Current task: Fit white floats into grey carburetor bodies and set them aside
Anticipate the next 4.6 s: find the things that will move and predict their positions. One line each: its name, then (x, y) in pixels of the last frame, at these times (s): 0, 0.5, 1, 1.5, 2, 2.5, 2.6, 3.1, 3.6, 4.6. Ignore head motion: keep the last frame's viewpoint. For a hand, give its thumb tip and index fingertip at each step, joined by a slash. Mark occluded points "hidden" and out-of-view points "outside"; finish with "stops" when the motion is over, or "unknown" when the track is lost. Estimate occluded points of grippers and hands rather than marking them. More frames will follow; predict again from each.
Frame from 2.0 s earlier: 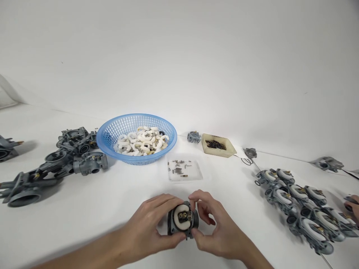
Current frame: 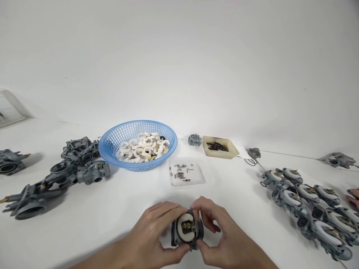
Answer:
left hand: (182, 242)/(192, 211) (183, 243)/(191, 213) (182, 240)/(191, 213) (183, 239)/(190, 211) (183, 240)/(190, 212) (183, 242)/(191, 212) (183, 242)/(191, 214) (182, 242)/(192, 214) (183, 243)/(191, 215) (193, 239)/(193, 215)
right hand: (206, 241)/(191, 209) (203, 230)/(193, 203) (204, 233)/(191, 206) (204, 229)/(193, 202) (204, 227)/(194, 199) (204, 227)/(193, 202) (204, 230)/(192, 205) stops

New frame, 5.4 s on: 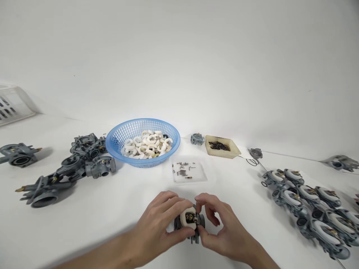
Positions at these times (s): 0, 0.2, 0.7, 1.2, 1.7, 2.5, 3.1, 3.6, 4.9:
right hand: (204, 224)/(195, 199) (204, 225)/(194, 200) (206, 228)/(195, 199) (206, 225)/(195, 198) (206, 225)/(193, 200) (207, 226)/(193, 201) (207, 230)/(193, 210) stops

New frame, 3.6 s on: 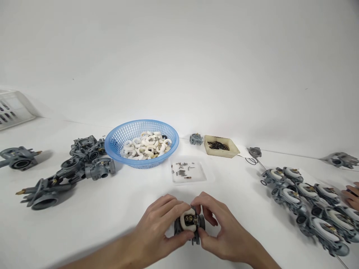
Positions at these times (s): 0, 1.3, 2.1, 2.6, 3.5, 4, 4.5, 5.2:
right hand: (205, 226)/(190, 211) (203, 229)/(191, 211) (203, 231)/(191, 207) (203, 229)/(193, 206) (218, 207)/(215, 188) (208, 207)/(208, 194) (205, 219)/(194, 204) (206, 233)/(190, 208)

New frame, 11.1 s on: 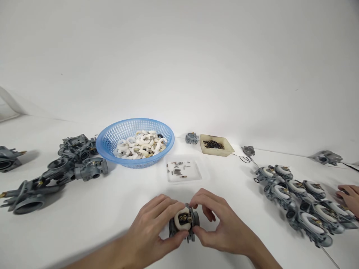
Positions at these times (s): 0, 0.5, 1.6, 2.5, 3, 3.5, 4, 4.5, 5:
left hand: (185, 226)/(188, 209) (184, 227)/(187, 209) (185, 227)/(187, 209) (184, 229)/(188, 211) (184, 228)/(187, 211) (183, 232)/(187, 213) (182, 234)/(187, 217) stops
right hand: (203, 228)/(189, 210) (201, 227)/(193, 216) (201, 226)/(192, 217) (200, 223)/(190, 216) (201, 221)/(189, 216) (201, 224)/(192, 219) (201, 225)/(190, 218) (202, 224)/(189, 214) (203, 226)/(189, 217)

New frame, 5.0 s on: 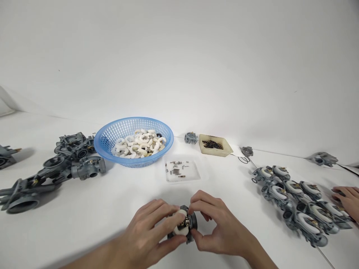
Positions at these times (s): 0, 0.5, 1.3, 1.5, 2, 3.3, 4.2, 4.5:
left hand: (181, 232)/(185, 216) (181, 234)/(185, 218) (181, 235)/(186, 220) (180, 238)/(185, 224) (181, 240)/(185, 228) (180, 238)/(185, 226) stops
right hand: (201, 226)/(187, 217) (200, 230)/(189, 222) (200, 228)/(189, 218) (200, 233)/(190, 219) (202, 230)/(190, 221) (199, 232)/(190, 223) (200, 229)/(192, 222) (199, 232)/(190, 222)

